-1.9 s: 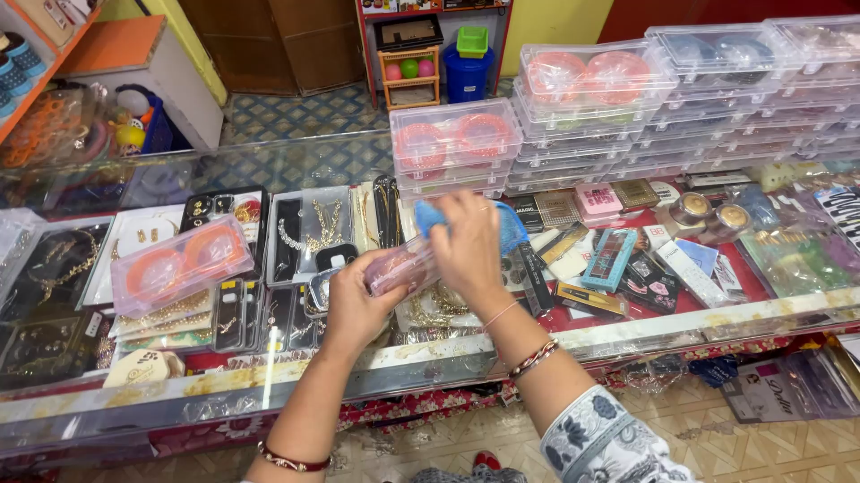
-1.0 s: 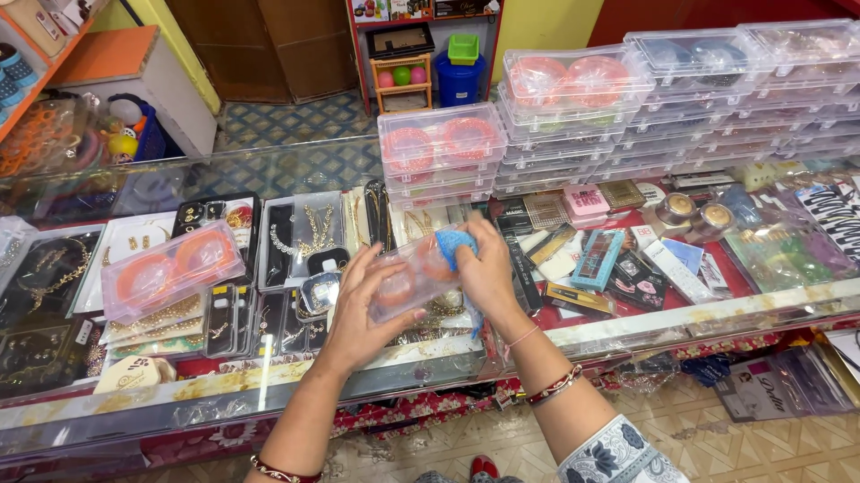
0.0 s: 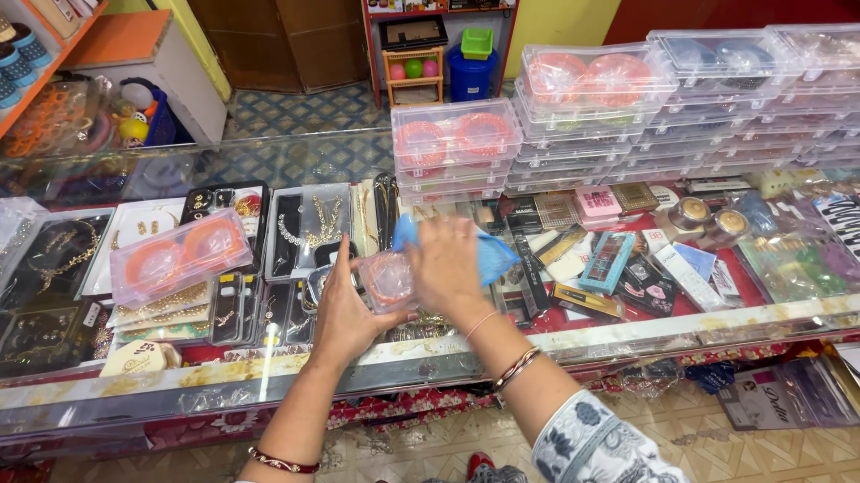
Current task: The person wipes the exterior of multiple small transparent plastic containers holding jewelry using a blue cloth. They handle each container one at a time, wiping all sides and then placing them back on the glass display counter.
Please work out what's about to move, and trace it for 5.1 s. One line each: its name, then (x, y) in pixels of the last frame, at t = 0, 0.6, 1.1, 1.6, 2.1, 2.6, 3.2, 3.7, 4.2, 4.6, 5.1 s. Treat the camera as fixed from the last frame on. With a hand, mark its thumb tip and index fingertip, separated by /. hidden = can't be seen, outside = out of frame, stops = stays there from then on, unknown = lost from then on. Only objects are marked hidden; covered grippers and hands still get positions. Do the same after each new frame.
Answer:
blue cloth: (477, 251) (467, 234) (356, 193) (279, 205) (292, 209) (380, 221) (334, 205) (374, 212) (359, 222) (355, 225) (432, 220)
clear plastic box with orange bangles: (417, 274) (422, 270) (356, 247) (282, 236) (283, 233) (301, 217) (339, 252) (337, 240) (350, 258) (346, 257) (343, 239)
left hand: (414, 323)/(338, 235) (417, 319)/(369, 250) (377, 277)/(337, 227) (306, 229)/(286, 212) (304, 209)/(295, 202) (296, 209)/(269, 197) (362, 254)/(340, 204) (357, 234)/(336, 204) (363, 233)/(353, 201) (371, 238)/(357, 208) (375, 238)/(339, 209)
right hand: (407, 245)/(424, 231) (448, 235)/(460, 213) (362, 216)/(347, 171) (287, 224)/(279, 190) (298, 225)/(295, 184) (391, 204)/(394, 189) (325, 235)/(318, 177) (357, 235)/(355, 182) (358, 245)/(346, 189) (353, 252)/(339, 197) (422, 216)/(418, 203)

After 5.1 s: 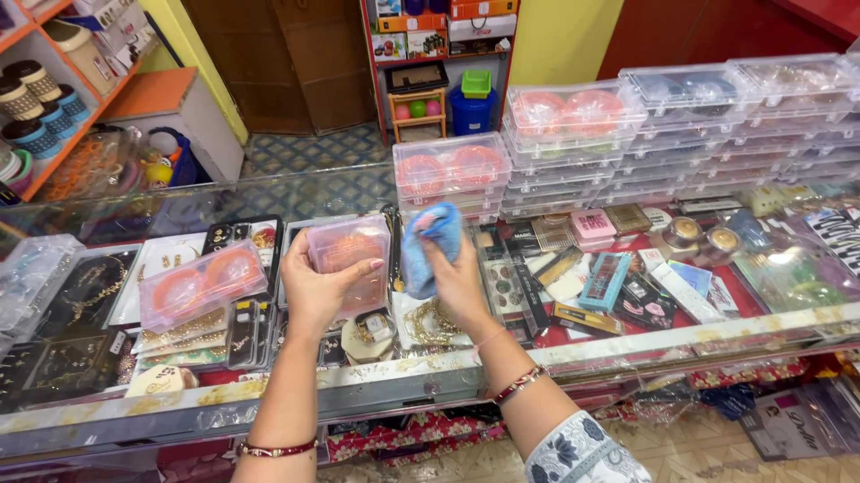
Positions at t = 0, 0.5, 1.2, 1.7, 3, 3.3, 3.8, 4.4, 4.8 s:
blue cloth: (431, 243) (429, 246) (480, 201) (496, 186) (305, 276) (341, 270) (327, 234) (299, 270) (318, 222)
clear plastic box with orange bangles: (349, 262) (344, 221) (418, 170) (451, 150) (467, 145) stops
clear plastic box with orange bangles: (203, 284) (203, 284) (203, 284) (203, 284) (203, 284) (218, 274) (290, 261) (301, 253) (300, 261)
left hand: (378, 261)/(346, 235) (372, 225)/(338, 200) (371, 194)/(349, 150) (406, 188)/(393, 134) (227, 284)/(186, 264) (236, 297)/(205, 278) (310, 302)/(249, 256) (305, 300)/(255, 254) (168, 215)/(115, 185)
right hand: (421, 240)/(418, 228) (405, 264)/(412, 223) (473, 195)/(477, 155) (494, 196)/(511, 142) (321, 289)/(297, 244) (320, 276)/(344, 221) (327, 249)/(326, 214) (304, 284)/(280, 247) (327, 214)/(321, 193)

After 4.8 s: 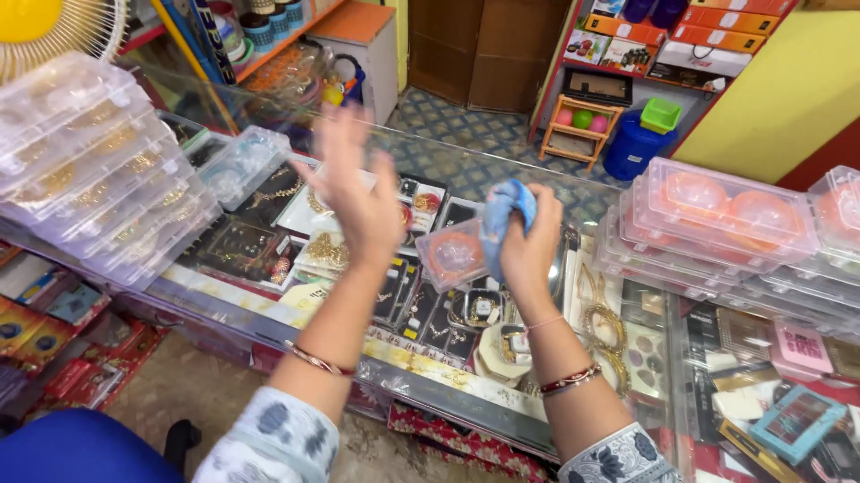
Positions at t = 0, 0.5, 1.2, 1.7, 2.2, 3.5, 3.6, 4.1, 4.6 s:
blue cloth: (505, 217) (455, 224) (460, 160) (458, 232) (439, 247) (404, 232) (414, 222) (424, 218) (510, 206)
clear plastic box with orange bangles: (470, 248) (476, 237) (477, 245) (480, 250) (485, 240) (461, 234) (463, 232) (472, 229) (470, 242)
left hand: (387, 160)/(357, 114) (466, 278)/(429, 221) (463, 290)/(436, 227) (464, 303)/(421, 223) (459, 290)/(411, 209) (445, 257)/(432, 234) (451, 267)/(433, 239) (447, 262)/(437, 236) (444, 268)/(448, 233)
right hand: (518, 213)/(523, 190) (464, 237)/(456, 210) (476, 177)/(454, 152) (476, 257)/(462, 218) (446, 273)/(437, 235) (408, 243)/(403, 220) (424, 224)/(427, 214) (434, 235)/(435, 218) (516, 200)/(517, 192)

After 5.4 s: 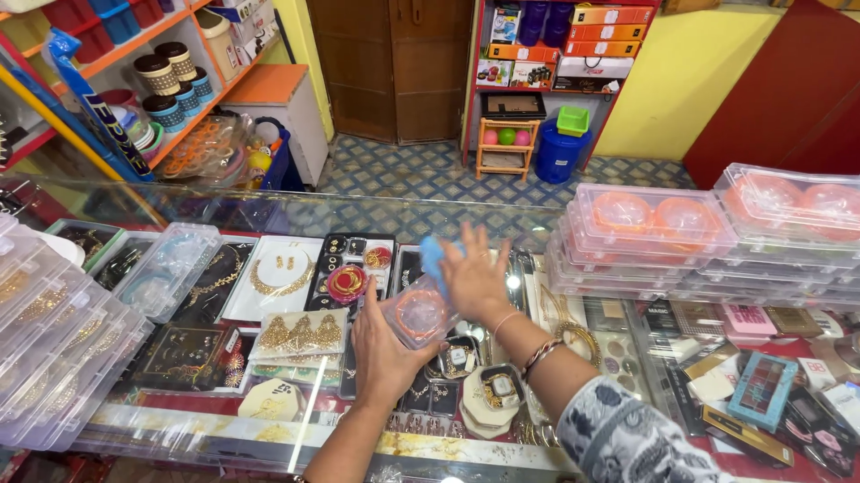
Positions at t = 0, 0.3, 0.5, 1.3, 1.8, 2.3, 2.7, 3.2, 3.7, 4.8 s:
blue cloth: (438, 259) (397, 288) (421, 256) (364, 337) (377, 320) (478, 259) (422, 234) (428, 254) (379, 282) (464, 304)
clear plastic box with orange bangles: (433, 303) (443, 293) (429, 302) (436, 295) (440, 287) (429, 298) (424, 296) (414, 292) (394, 294) (402, 282)
left hand: (444, 348)/(369, 277) (435, 334)/(371, 273) (440, 344)/(371, 273) (420, 331)/(409, 307) (414, 328)/(404, 310) (418, 333)/(398, 315) (434, 322)/(415, 295) (439, 304)/(425, 281) (414, 284)/(412, 270) (400, 276)/(378, 252)
right hand: (440, 266)/(442, 240) (397, 306)/(395, 271) (430, 257)/(426, 238) (376, 344)/(369, 323) (397, 322)/(390, 304) (492, 242)/(483, 237) (433, 239)/(443, 219) (444, 262)/(443, 244) (401, 286)/(396, 260) (449, 289)/(462, 271)

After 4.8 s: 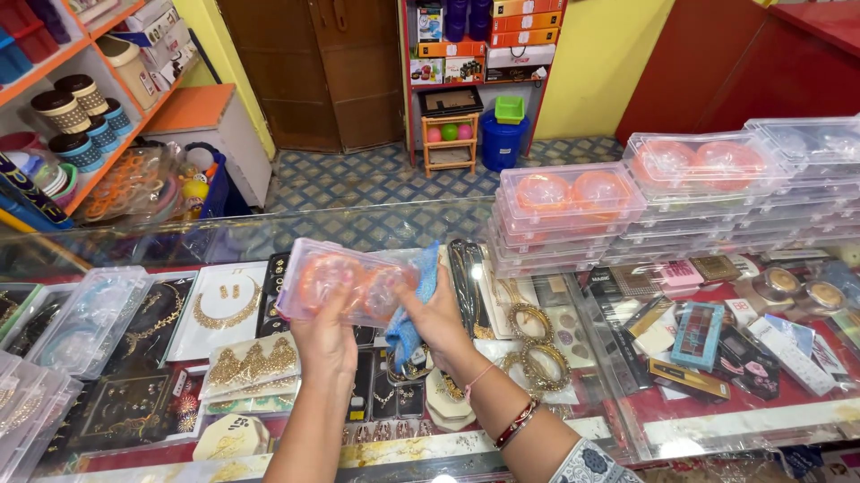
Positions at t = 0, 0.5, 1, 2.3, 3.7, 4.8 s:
blue cloth: (417, 298) (425, 260) (415, 260) (335, 309) (322, 305) (395, 290)
clear plastic box with orange bangles: (352, 286) (382, 303) (367, 292) (373, 292) (366, 286) (363, 287)
left hand: (348, 280)/(323, 260) (391, 320)/(371, 269) (395, 291)/(360, 277) (371, 333)/(317, 292) (368, 317)/(284, 281) (377, 335)/(289, 284)
right hand: (399, 286)/(412, 266) (403, 284)/(394, 242) (418, 278)/(399, 239) (328, 323)/(324, 286) (332, 327)/(324, 304) (330, 291)/(339, 281)

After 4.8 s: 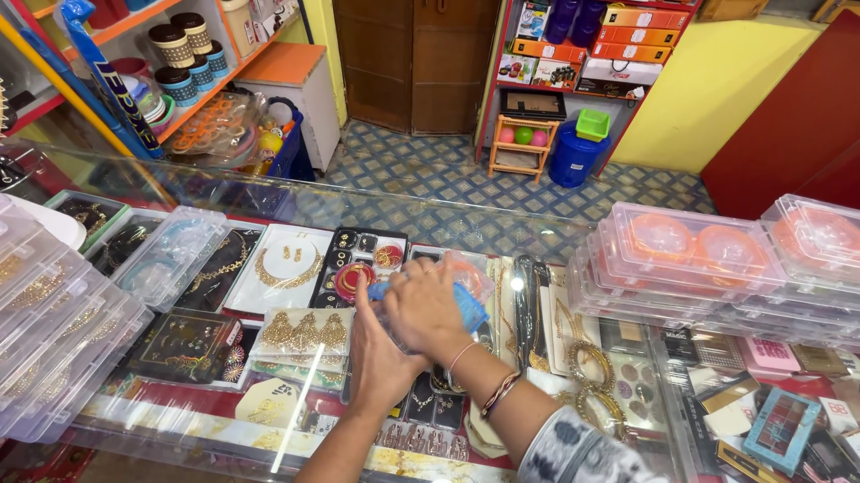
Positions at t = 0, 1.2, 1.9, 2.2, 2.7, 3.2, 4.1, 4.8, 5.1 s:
blue cloth: (460, 306) (420, 289) (453, 329) (451, 252) (486, 279) (503, 307) (743, 320) (757, 328) (710, 312)
clear plastic box with orange bangles: (433, 298) (432, 305) (443, 299) (438, 303) (432, 306) (446, 308) (750, 244) (752, 246) (761, 240)
left hand: (436, 352)/(358, 277) (433, 344)/(359, 276) (439, 339)/(363, 274) (437, 349)/(362, 277) (435, 351)/(365, 277) (438, 350)/(354, 272) (663, 269)/(646, 130) (653, 268)/(636, 145) (506, 224)/(474, 162)
right hand: (394, 292)/(402, 281) (415, 304)/(416, 274) (395, 321)/(392, 289) (448, 261)/(455, 238) (479, 292)/(498, 268) (502, 315)/(524, 276) (733, 327)/(788, 293) (746, 329)/(796, 299) (685, 318)/(744, 280)

